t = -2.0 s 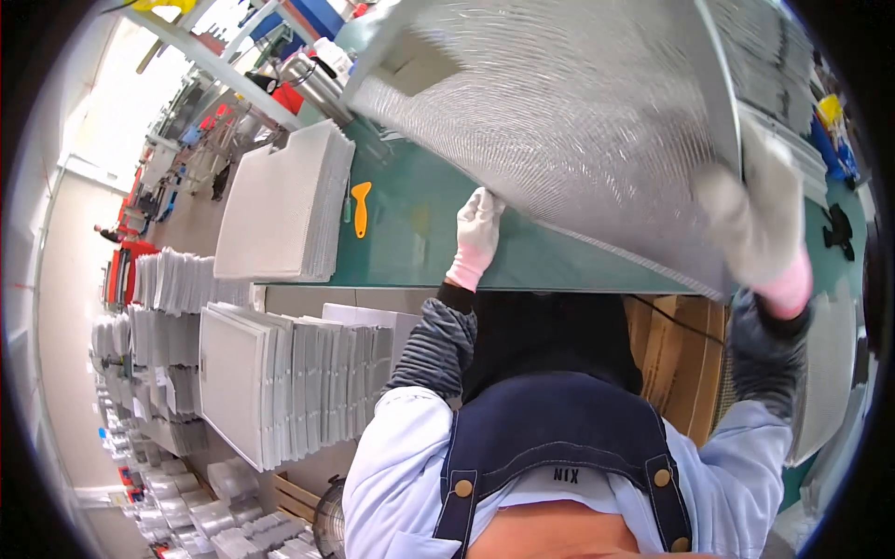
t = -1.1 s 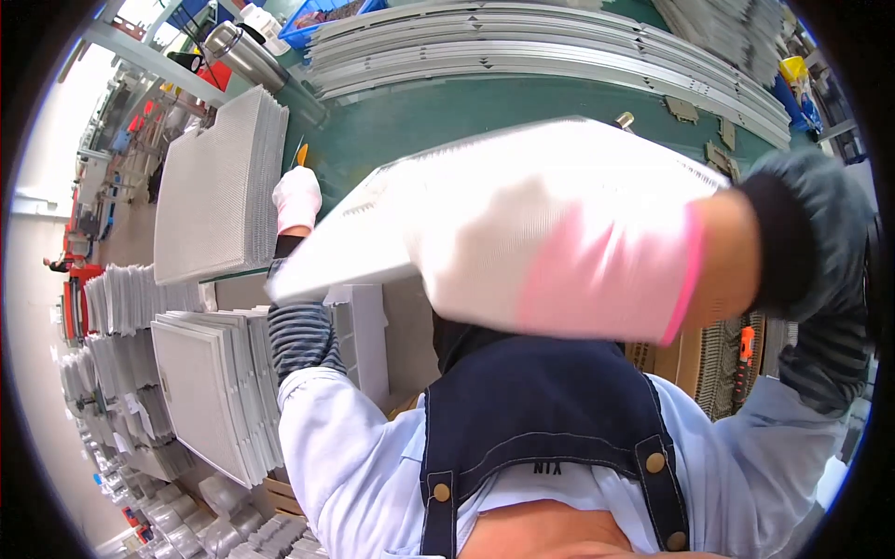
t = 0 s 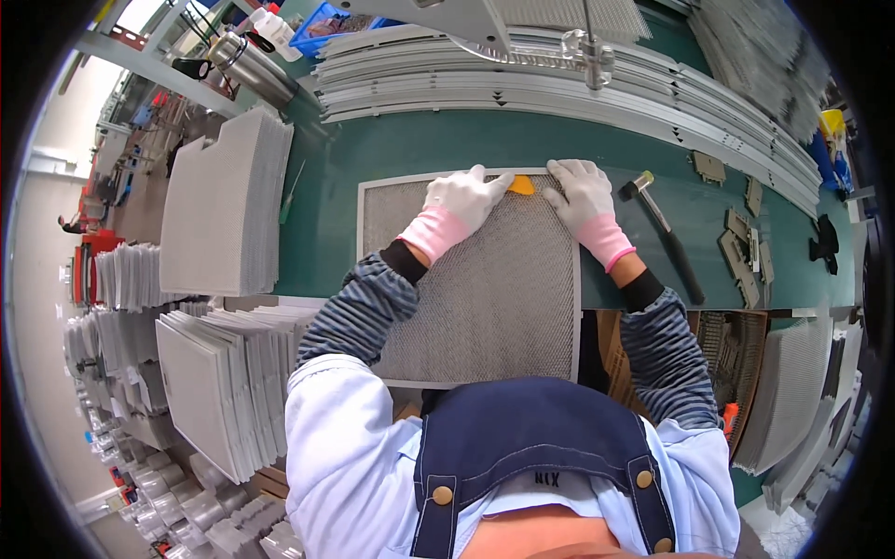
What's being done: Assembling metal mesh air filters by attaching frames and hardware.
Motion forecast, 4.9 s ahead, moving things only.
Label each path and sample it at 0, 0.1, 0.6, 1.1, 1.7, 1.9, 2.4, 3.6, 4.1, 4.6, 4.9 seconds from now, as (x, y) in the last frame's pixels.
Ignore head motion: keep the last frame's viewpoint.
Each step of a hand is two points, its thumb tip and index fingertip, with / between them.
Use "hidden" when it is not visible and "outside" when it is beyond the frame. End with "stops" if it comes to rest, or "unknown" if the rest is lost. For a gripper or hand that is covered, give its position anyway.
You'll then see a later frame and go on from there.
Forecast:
framed metal mesh filter: (473, 279) (470, 285) (475, 269) (472, 258) (451, 130) (433, 227) (452, 200) (476, 237) (480, 243) (474, 246) (492, 234)
orange plastic scraper: (515, 184) (502, 192) (406, 213) (301, 215) (299, 226) stops
black-handled hammer: (663, 231) (663, 231) (663, 231) (663, 231) (663, 231) (663, 231) (663, 231) (655, 205) (599, 176) (469, 136) (657, 171)
left hand: (495, 193)/(507, 176) (471, 201)/(483, 184) (395, 219)/(395, 200) (324, 216)/(318, 193) (345, 176)/(336, 158) (340, 183)/(343, 162) (373, 176)/(372, 154) (351, 181)/(350, 158) (380, 169)/(377, 139) (384, 172)/(386, 142) (394, 159)/(400, 141)
right hand: (548, 193)/(552, 165) (542, 195)/(546, 168) (551, 197)/(554, 166) (599, 336)/(576, 325) (698, 131)/(660, 72) (600, 262)/(575, 151) (573, 319)/(517, 262) (634, 201)/(650, 185) (557, 170)/(549, 158) (431, 152)/(429, 149) (609, 153)/(604, 133)

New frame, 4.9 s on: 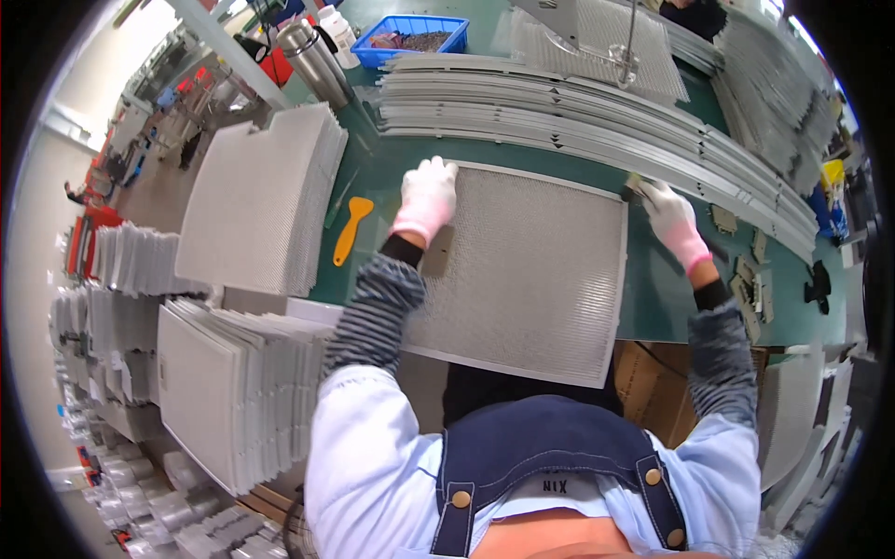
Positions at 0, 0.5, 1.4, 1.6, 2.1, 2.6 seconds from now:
framed metal mesh filter: (523, 268) (517, 248) (202, 389) (201, 391) (196, 386) (196, 386)
black-handled hammer: (675, 221) (712, 261) stops
left hand: (440, 185)/(447, 169) (352, 239)/(350, 212) (211, 460)/(206, 470) (217, 468)/(205, 475) (256, 201)/(233, 177) (315, 126)/(293, 111)
right hand: (637, 203)/(634, 185) (610, 350)/(599, 329) (232, 342)/(222, 316) (228, 337)/(225, 319) (469, 246)/(449, 233) (610, 79)/(599, 45)

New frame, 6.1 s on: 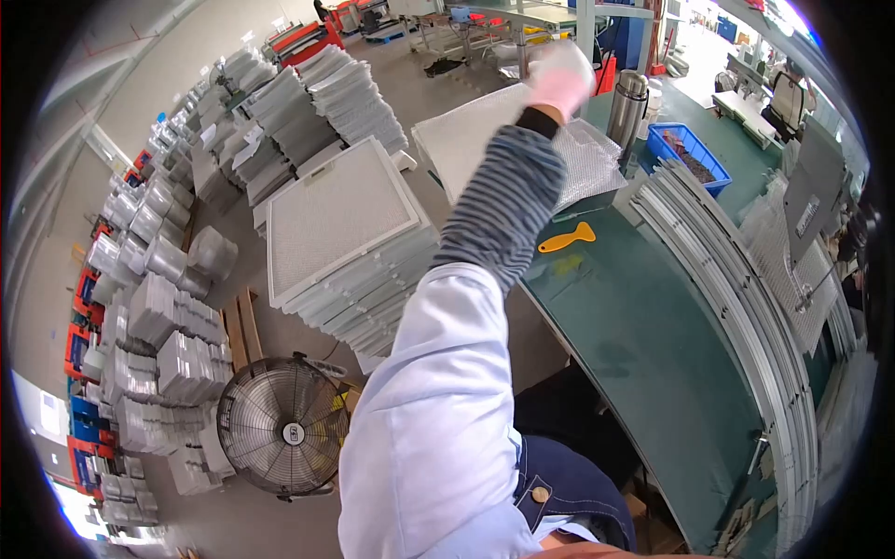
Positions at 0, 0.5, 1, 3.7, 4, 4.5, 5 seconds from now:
notched metal mesh sheet: (482, 133) (326, 111) (643, 387) (637, 386) (647, 398) (649, 395) (651, 351)
thin metal mesh sheet: hidden hidden (775, 490) (674, 430) (648, 402) hidden hidden
left hand: (587, 74)/(577, 71) (270, 80)/(235, 26) (658, 263)/(665, 268) (658, 246)/(669, 269) (657, 256)/(668, 276) (673, 290)/(679, 282) (636, 212)/(640, 198)

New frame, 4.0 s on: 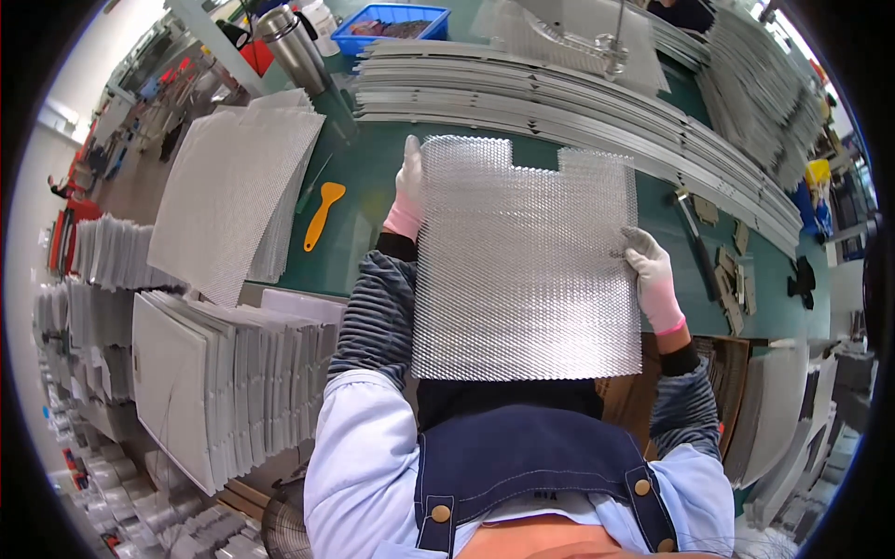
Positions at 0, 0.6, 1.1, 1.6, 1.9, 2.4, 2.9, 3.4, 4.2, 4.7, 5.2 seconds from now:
notched metal mesh sheet: (527, 263) (525, 260) (481, 231) (544, 345) (537, 335) (506, 298) (521, 298) (510, 301) (519, 301) (513, 307) (514, 310)
gray latch plate: hidden hidden hidden hidden hidden hidden (628, 157) (542, 177) (550, 198) (523, 220) (535, 231)
left hand: (414, 140)/(444, 144) (454, 156)/(456, 142) (350, 131)/(346, 114) (434, 251)/(421, 205) (499, 251)/(501, 217) (526, 238)/(525, 233) (550, 242)/(575, 204) (537, 244)/(562, 213) (524, 215)/(520, 197) (501, 209)/(507, 199) (511, 215)/(519, 205)
right hand: (628, 248)/(623, 228) (625, 245)/(627, 225) (579, 278)/(574, 252) (657, 287)/(644, 269) (605, 269)/(599, 254) (727, 254)/(718, 256) (644, 174)/(631, 162) (555, 179)/(540, 169) (563, 198)/(544, 191) (545, 246)/(533, 210) (546, 259)/(546, 247)

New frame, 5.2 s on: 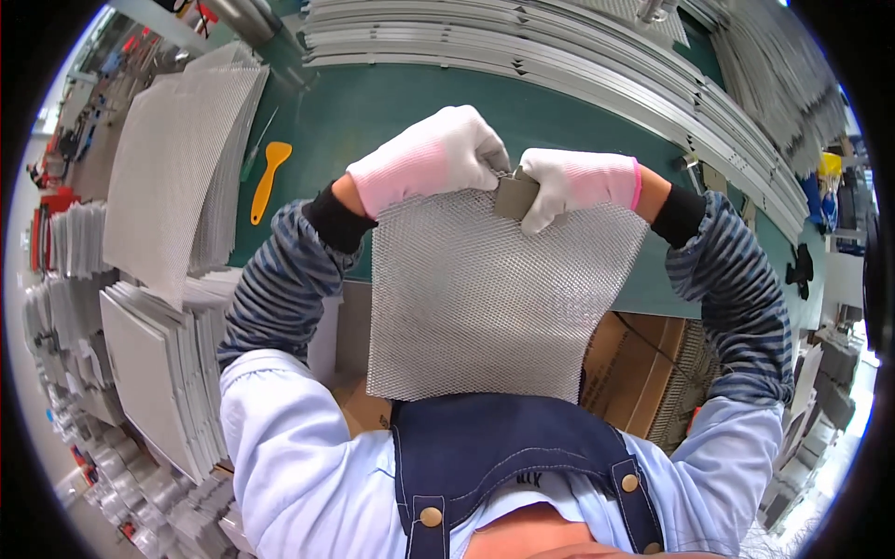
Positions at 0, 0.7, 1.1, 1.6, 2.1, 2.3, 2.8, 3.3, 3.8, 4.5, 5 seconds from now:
notched metal mesh sheet: (489, 291) (492, 274) (498, 278) (501, 266) (509, 265) (496, 268) (523, 293) (533, 342) (492, 365) (523, 402) (498, 383)
gray latch plate: (516, 197) (502, 165) (497, 185) (487, 184) (555, 180) (542, 183) (572, 207) (602, 255) (603, 284) (563, 324) (628, 317)
aluminum frame strip: hidden hidden hidden (558, 93) (529, 94) (513, 88) (576, 55) (428, 172) (372, 206) (570, 279) (511, 221)
left hand: (487, 179)/(497, 165) (458, 205)/(452, 146) (362, 148)/(379, 154) (341, 154)/(365, 165) (411, 142)/(422, 145) (399, 148)/(412, 154) (398, 181)/(404, 135) (412, 231)/(420, 172) (415, 249)/(424, 201) (240, 306)/(233, 242) (392, 298)/(372, 234)
right hand: (529, 231)/(530, 215) (496, 197)/(507, 144) (515, 172)/(506, 153) (694, 157)/(693, 145) (692, 157)/(695, 144) (694, 156)/(692, 147) (757, 207)/(752, 173) (542, 215)/(505, 188) (561, 256)/(542, 220) (729, 304)/(710, 272) (656, 277)/(620, 180)

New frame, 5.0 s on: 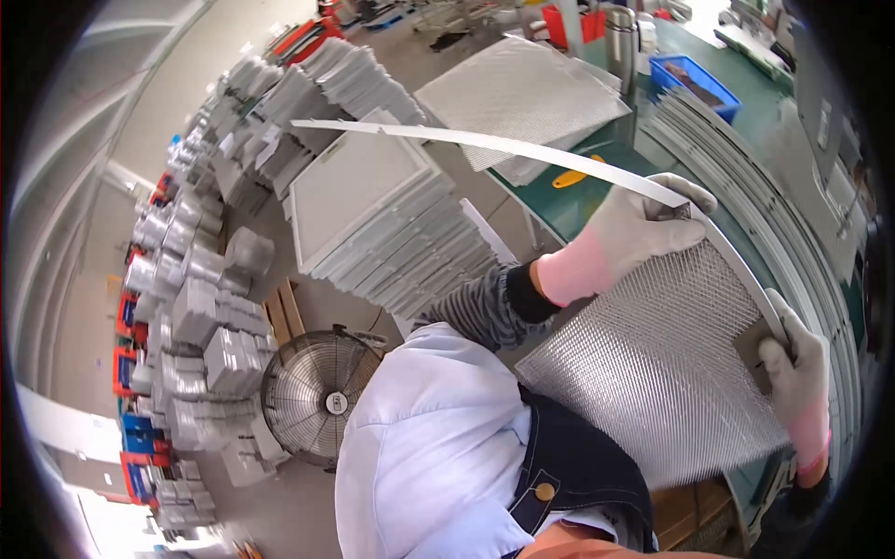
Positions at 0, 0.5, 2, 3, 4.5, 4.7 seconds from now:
notched metal mesh sheet: (664, 363) (663, 373) (650, 362) (687, 308) (682, 362) (672, 356)
gray latch plate: (757, 352) (765, 359) (710, 311) (622, 236) (616, 291) (609, 290)
aluminum frame strip: (734, 263) (747, 263) (718, 297) (611, 213) (734, 327) (739, 326)
left hand: (691, 241)/(690, 219) (700, 259)/(677, 234) (605, 319)/(603, 323) (594, 405)/(613, 401) (719, 323)/(710, 309) (724, 324)/(713, 302)
right hand: (772, 356)/(776, 296) (779, 339)/(782, 299) (689, 464)/(689, 457) (832, 341)/(828, 314) (744, 355)/(739, 356) (750, 365)/(750, 367)

